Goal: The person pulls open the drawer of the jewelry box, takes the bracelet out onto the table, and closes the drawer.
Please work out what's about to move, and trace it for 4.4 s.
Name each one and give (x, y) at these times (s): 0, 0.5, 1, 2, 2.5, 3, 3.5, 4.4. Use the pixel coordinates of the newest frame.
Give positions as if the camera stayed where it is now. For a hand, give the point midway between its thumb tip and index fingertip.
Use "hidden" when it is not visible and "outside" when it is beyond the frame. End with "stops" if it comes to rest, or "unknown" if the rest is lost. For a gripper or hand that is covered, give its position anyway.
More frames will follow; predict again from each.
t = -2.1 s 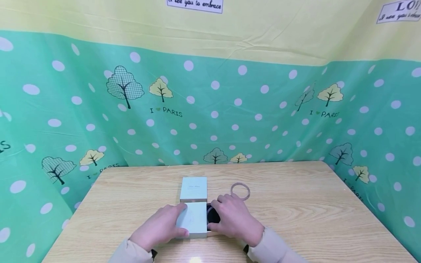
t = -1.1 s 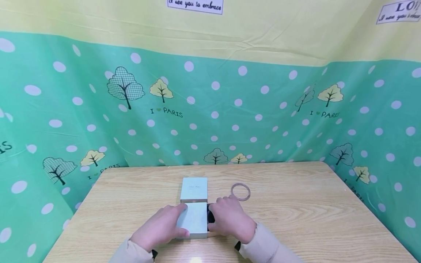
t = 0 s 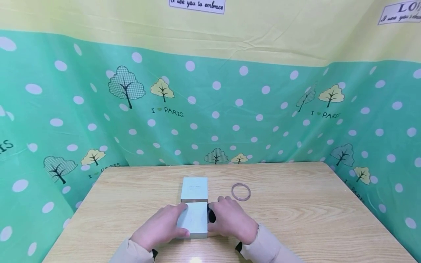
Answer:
mauve bangle bracelet: (212, 213) (213, 214) (215, 213) (224, 210) (229, 208) (234, 208) (238, 208) (242, 212)
right hand: (207, 222) (209, 220) (210, 216) (218, 211) (223, 208) (228, 209) (232, 208) (235, 212)

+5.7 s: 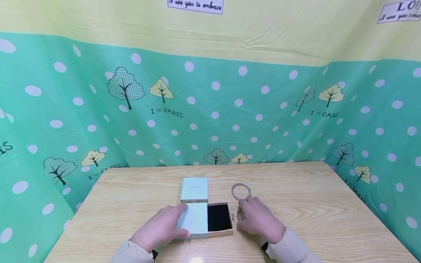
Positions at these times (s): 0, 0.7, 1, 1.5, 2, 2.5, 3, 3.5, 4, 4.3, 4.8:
right hand: (240, 222) (239, 220) (239, 220) (238, 221) (235, 215) (231, 214) (231, 217) stops

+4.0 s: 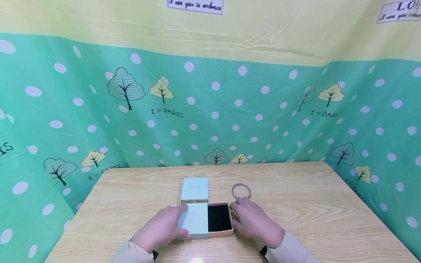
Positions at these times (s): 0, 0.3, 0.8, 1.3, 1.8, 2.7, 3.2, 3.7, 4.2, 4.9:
right hand: (231, 219) (230, 218) (228, 217) (227, 216) (225, 217) (224, 220) (223, 220) stops

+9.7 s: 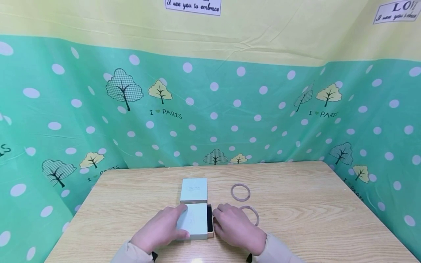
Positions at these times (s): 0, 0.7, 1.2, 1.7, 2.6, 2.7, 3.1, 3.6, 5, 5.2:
left hand: (185, 225) (185, 225) (185, 224) (185, 224) (185, 225) (185, 225) (185, 224) (186, 224) (179, 232) (179, 233)
right hand: (213, 224) (212, 224) (211, 224) (210, 224) (208, 224) (208, 224) (207, 225) (207, 224) (199, 215) (198, 216)

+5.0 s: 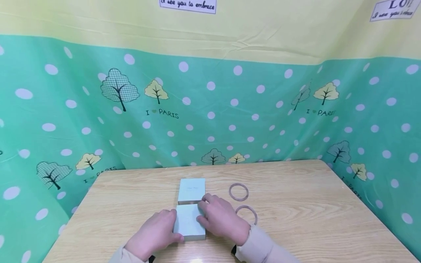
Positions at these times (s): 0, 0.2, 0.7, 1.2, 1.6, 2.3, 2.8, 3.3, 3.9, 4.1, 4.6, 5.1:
right hand: (196, 215) (196, 217) (195, 217) (195, 217) (195, 218) (196, 221) (197, 223) (197, 226) (198, 227) stops

